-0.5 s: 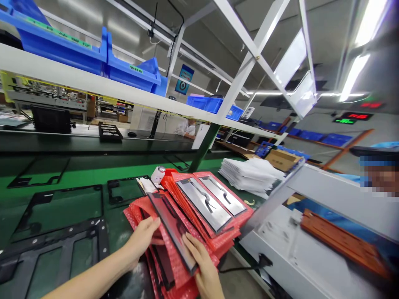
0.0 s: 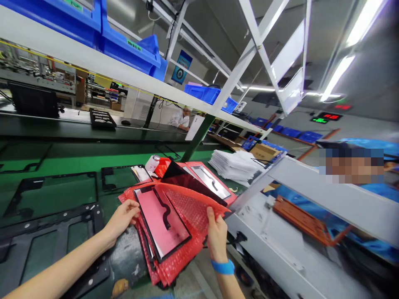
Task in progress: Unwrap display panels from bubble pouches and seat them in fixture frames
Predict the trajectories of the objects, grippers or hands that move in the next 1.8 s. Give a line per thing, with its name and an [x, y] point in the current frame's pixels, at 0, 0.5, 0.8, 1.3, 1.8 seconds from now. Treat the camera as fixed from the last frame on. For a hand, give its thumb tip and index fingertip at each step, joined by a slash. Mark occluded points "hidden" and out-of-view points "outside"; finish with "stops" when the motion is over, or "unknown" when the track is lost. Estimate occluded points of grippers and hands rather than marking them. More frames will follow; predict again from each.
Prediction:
display panel with black ribbon cable: [192, 183] [165, 220] [168, 216] [174, 216] [197, 205]
bunch of red bubble pouches: [190, 209] [159, 237] [162, 231] [171, 229] [180, 214]
left hand: [141, 208]/[139, 208] [150, 228]/[146, 231] [144, 213]/[141, 220] [161, 204]/[166, 207] [163, 190]/[168, 185]
right hand: [209, 209]/[208, 219] [190, 245]/[176, 234] [191, 239]/[181, 226] [191, 244]/[184, 224] [199, 223]/[198, 220]

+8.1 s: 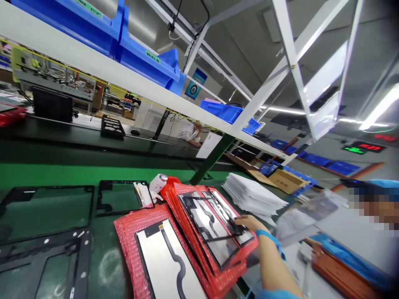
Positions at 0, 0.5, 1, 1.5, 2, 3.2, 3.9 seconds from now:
display panel with black ribbon cable: [168, 266] [168, 266] [168, 266] [168, 266] [168, 266] [168, 278] [204, 236]
bunch of red bubble pouches: [147, 249] [147, 249] [147, 249] [147, 249] [147, 249] outside [189, 252]

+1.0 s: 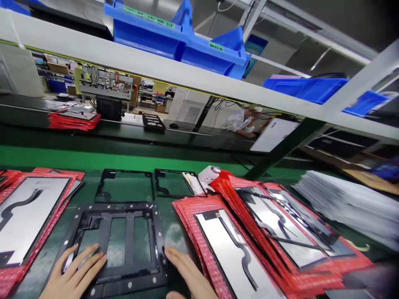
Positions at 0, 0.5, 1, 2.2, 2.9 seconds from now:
display panel with black ribbon cable: [234, 253] [234, 253] [234, 253] [234, 263] [280, 235]
bunch of red bubble pouches: [215, 257] [215, 257] [215, 257] [227, 282] [261, 246]
left hand: [98, 296]/[108, 259] [95, 293]/[98, 256] [135, 295]/[143, 259] [222, 267]/[225, 270] [206, 253]/[202, 251]
right hand: [169, 295]/[165, 250] outside/[167, 243] outside/[246, 285] outside/[249, 281] [299, 288]/[300, 277]

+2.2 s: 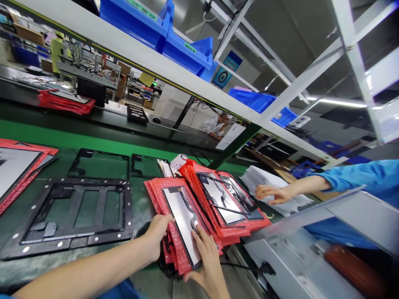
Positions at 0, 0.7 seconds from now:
display panel with black ribbon cable: [186, 222] [218, 200]
bunch of red bubble pouches: [177, 230] [205, 208]
left hand: [175, 219]/[177, 222] [166, 215]/[164, 215]
right hand: [181, 270]/[193, 231] [222, 230]/[225, 226]

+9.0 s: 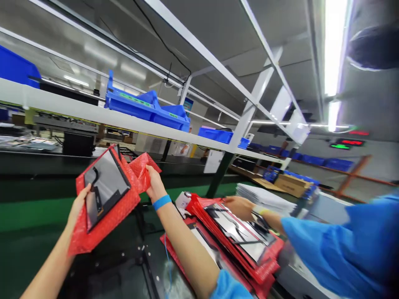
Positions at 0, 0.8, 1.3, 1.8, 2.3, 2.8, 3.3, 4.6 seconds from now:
display panel with black ribbon cable: [105, 187] [88, 190] [81, 193] [72, 194] [73, 194] hidden hidden [111, 164]
bunch of red bubble pouches: [105, 209] [97, 207] [90, 208] [80, 207] [77, 212] [91, 201] [96, 203] [99, 190]
red bubble pouch: [142, 170] [112, 176] [107, 176] hidden hidden hidden hidden hidden
left hand: [94, 186]/[99, 185] [85, 190]/[92, 184] [70, 191]/[75, 186] [57, 192]/[62, 189] [46, 200]/[63, 195] [64, 188]/[64, 185] [72, 188]/[70, 186] [65, 177]/[71, 176]
right hand: [146, 162]/[141, 168] [99, 179]/[100, 169] [96, 177]/[100, 163] [91, 185]/[98, 179] [88, 178]/[94, 179] [110, 178]/[109, 182] unknown

